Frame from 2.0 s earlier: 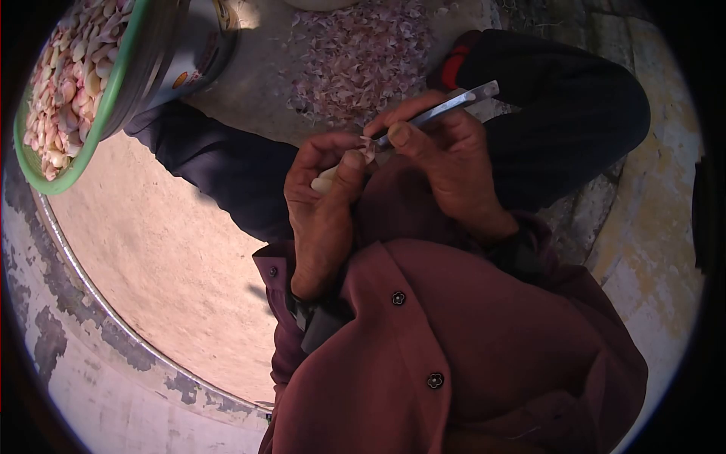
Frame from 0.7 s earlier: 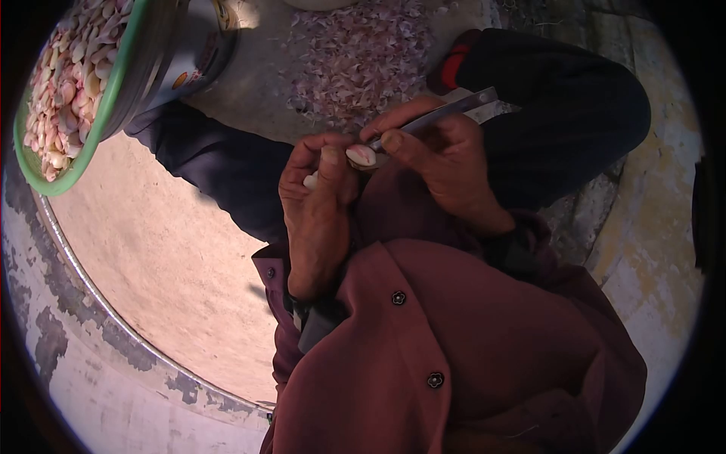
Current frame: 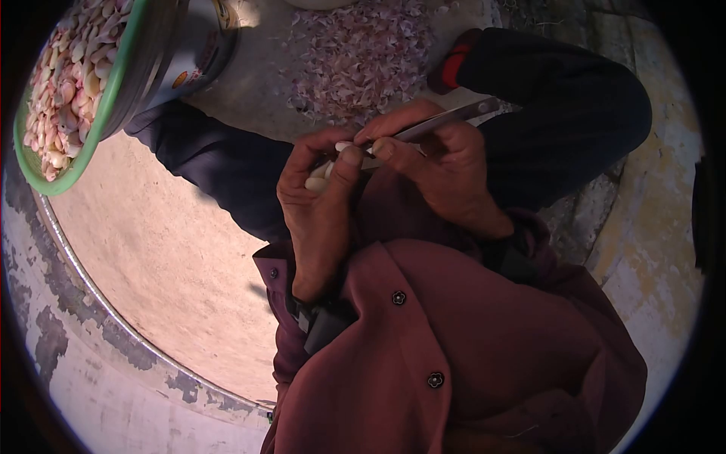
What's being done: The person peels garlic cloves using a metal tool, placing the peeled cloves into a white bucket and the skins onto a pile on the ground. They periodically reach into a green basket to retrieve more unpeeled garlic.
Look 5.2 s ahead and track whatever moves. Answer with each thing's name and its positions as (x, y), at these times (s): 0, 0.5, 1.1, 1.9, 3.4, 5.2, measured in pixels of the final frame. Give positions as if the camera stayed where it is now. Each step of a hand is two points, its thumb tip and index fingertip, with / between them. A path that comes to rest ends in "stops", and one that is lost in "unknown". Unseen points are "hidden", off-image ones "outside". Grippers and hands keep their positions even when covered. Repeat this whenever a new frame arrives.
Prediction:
metal tweezers: (436, 123) (451, 96) (422, 151) (408, 111) (403, 73) (356, 93)
left hand: (353, 149)/(347, 135) (306, 138)/(342, 146) (319, 139)/(348, 149) (319, 144)/(354, 141) unknown
right hand: (384, 150)/(378, 137) (430, 130)/(415, 124) (370, 182)/(362, 156) (373, 133)/(363, 132) (376, 81)/(372, 83) (338, 105)/(344, 103)

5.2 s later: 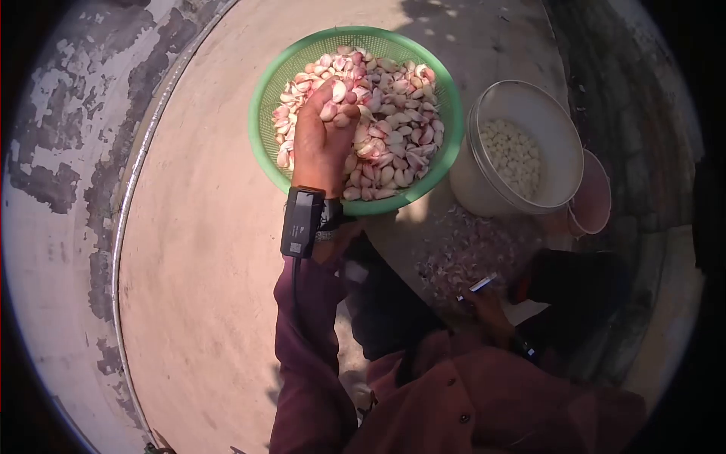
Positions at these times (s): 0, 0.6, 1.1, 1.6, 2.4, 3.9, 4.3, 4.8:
metal tweezers: (478, 287) (557, 274) (561, 290) (553, 293) (552, 288) (556, 301) (546, 300) (550, 302)
handful of garlic cloves: (338, 106) (495, 289) (502, 297) (509, 303) (471, 311) (491, 316) (494, 317) (499, 315)
single garlic clove: hidden (503, 287) (519, 307) (523, 317) (490, 298) (509, 305) (514, 308) (517, 310)
left hand: (340, 90)/(343, 86) (496, 273)/(502, 274) (521, 297)/(515, 293) (523, 301)/(521, 296) (491, 305)/(494, 293) (510, 309)/(508, 300) (515, 315)/(515, 303) (517, 317)/(517, 303)
right hand: (467, 290)/(466, 289) (535, 283)/(529, 272) (544, 297)/(537, 290) (552, 295)/(540, 294) (534, 288)/(531, 280) (539, 302)/(534, 292) (542, 300)/(532, 295) (531, 304)/(527, 298)

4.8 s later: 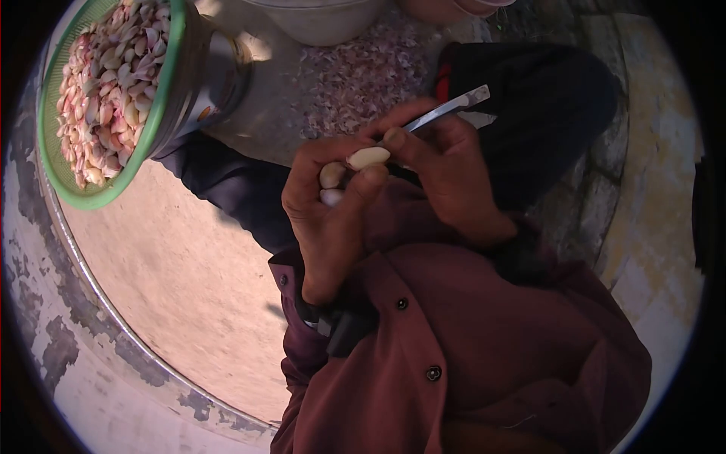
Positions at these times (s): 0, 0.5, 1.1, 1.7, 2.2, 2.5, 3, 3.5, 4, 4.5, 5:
metal tweezers: (437, 113) (426, 109) (407, 122) (409, 104) (400, 142) (407, 133) (414, 136) (404, 120) (412, 131) (416, 118) (427, 112)
handful of garlic cloves: (332, 183) (328, 168) outside (314, 169) (324, 167) (333, 163) (339, 168) (326, 162) (345, 158) (347, 167) (335, 161)
single garlic clove: (368, 158) (352, 136) outside hidden hidden hidden hidden hidden hidden hidden hidden
left hand: (378, 168)/(358, 146) (352, 146)/(343, 130) outside (308, 137)/(318, 134) (304, 150)/(324, 145) (308, 149)/(328, 148) (315, 154)/(335, 148) (344, 162)/(330, 143) (344, 166)/(340, 140) (357, 173)/(351, 143) (332, 158)/(331, 147)
right hand: (394, 134)/(383, 125) (391, 132)/(384, 120) (387, 155)/(377, 154) (378, 123)/(372, 117) (354, 180)/(347, 148) (359, 171)/(354, 139) (372, 171)/(367, 148) (378, 136)/(366, 132) (370, 159)/(363, 138) (379, 142)/(371, 134) (393, 127)/(389, 108)

